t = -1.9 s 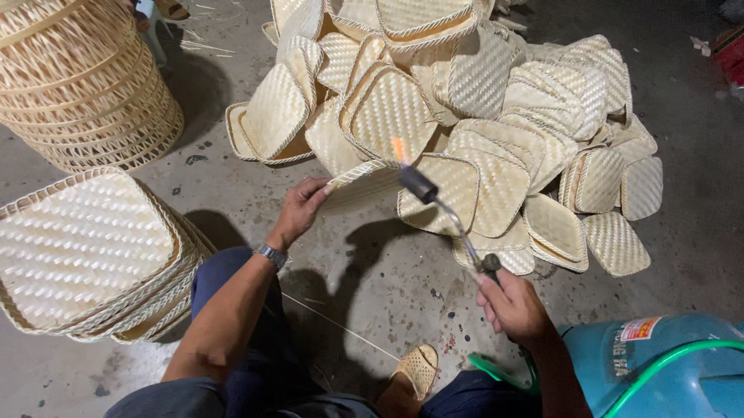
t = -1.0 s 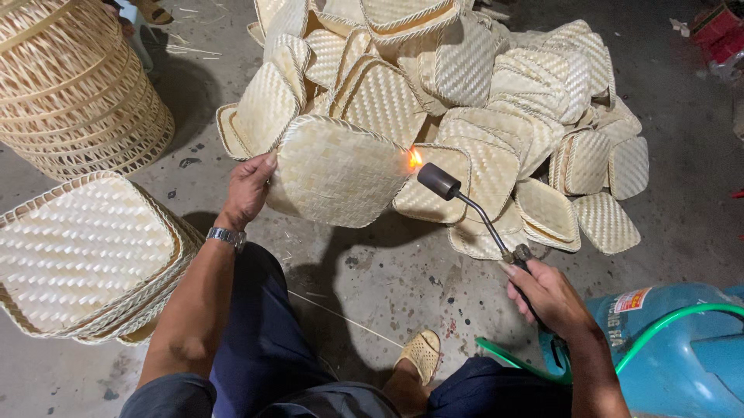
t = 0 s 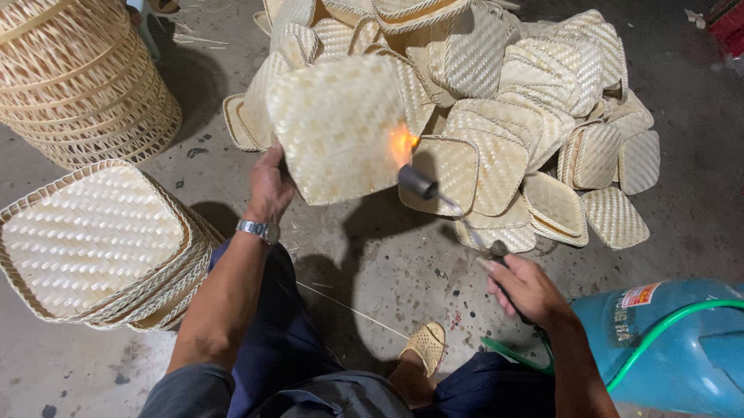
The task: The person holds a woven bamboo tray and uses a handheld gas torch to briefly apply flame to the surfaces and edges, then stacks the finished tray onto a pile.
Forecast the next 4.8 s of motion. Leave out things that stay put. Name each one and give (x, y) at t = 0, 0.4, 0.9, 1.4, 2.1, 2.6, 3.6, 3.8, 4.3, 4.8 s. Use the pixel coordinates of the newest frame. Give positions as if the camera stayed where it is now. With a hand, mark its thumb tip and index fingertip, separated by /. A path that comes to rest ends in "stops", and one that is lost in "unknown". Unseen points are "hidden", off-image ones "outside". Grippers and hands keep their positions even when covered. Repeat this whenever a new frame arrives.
square woven bamboo tray: (339, 128) (366, 154) (361, 146) (344, 126) (368, 160) (339, 136) (316, 124) (313, 113) (337, 125) (364, 148)
handheld gas torch: (463, 216) (444, 197) (422, 219) (419, 228) (430, 185) (419, 221) (443, 196) (448, 193) (465, 172) (479, 144)
left hand: (277, 142)/(289, 131) (310, 159)/(319, 156) (312, 160)/(325, 151) (291, 143)/(305, 131) (327, 157)/(335, 154) (300, 142)/(314, 129) (328, 173)/(333, 163) (324, 181)/(334, 170) (338, 200)/(345, 191) (372, 225)/(380, 211)
right hand: (487, 264)/(494, 286) (461, 240)/(466, 260) (450, 261)/(458, 277) (450, 273)/(457, 290) (459, 239)/(462, 258) (451, 271)/(455, 288) (466, 250)/(468, 268) (469, 250)/(471, 265) (479, 219)/(484, 242) (453, 198)/(456, 213)

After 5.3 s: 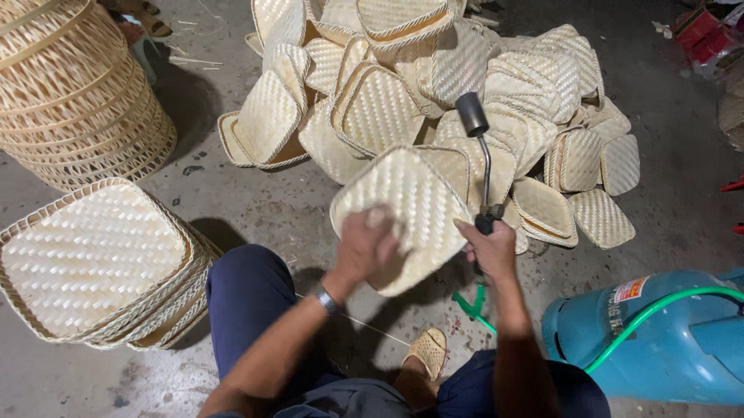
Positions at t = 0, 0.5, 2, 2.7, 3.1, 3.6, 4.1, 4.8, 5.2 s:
square woven bamboo tray: (403, 218) (396, 274) (315, 137) (334, 156) (346, 173) (348, 169) (353, 183) (374, 173) (360, 166)
handheld gas torch: (486, 161) (474, 181) (415, 228) (449, 207) (436, 206) (445, 230) (462, 210) (423, 204) (444, 189)
left hand: (396, 235)/(388, 207) (353, 224)/(355, 232) (274, 179)/(272, 176) (278, 183)/(280, 177) (291, 183)/(296, 180) (293, 177)/(298, 172) (299, 177)/(303, 170) (323, 187)/(327, 178) (307, 184)/(310, 173)
right hand: (461, 222)/(471, 231) (472, 234)/(478, 242) (434, 266)/(451, 275) (461, 248)/(471, 266) (453, 251)/(462, 267) (461, 266)/(471, 281) (479, 249)/(492, 271) (440, 251)/(452, 266) (455, 236)/(467, 252)

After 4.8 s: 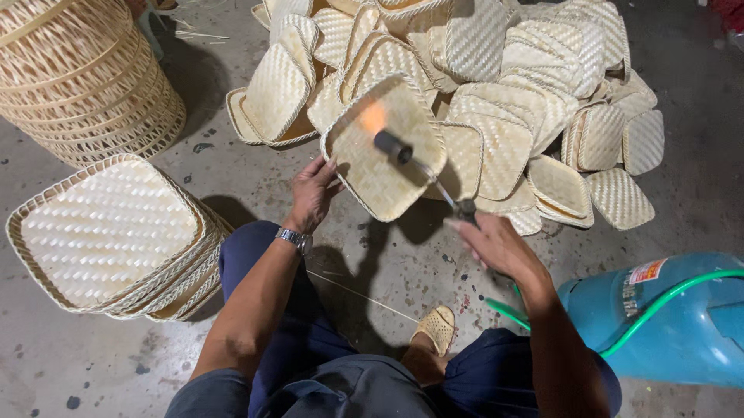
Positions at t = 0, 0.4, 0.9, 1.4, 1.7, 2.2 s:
square woven bamboo tray: (384, 147) (370, 140) (128, 120) (114, 215) (117, 232) (92, 227)
handheld gas torch: (435, 179) (457, 163) (507, 140) (499, 138) (515, 140) (568, 153)
left hand: (331, 162)/(335, 153) (315, 159)/(318, 148) (6, 139)/(14, 141) (2, 223)/(9, 228) (22, 240)/(7, 235) (210, 148)/(203, 130)
right hand: (452, 228)/(464, 243) (467, 213)/(480, 229) (516, 200)/(519, 220) (512, 190)/(519, 204) (530, 196)/(533, 212) (558, 210)/(553, 227)

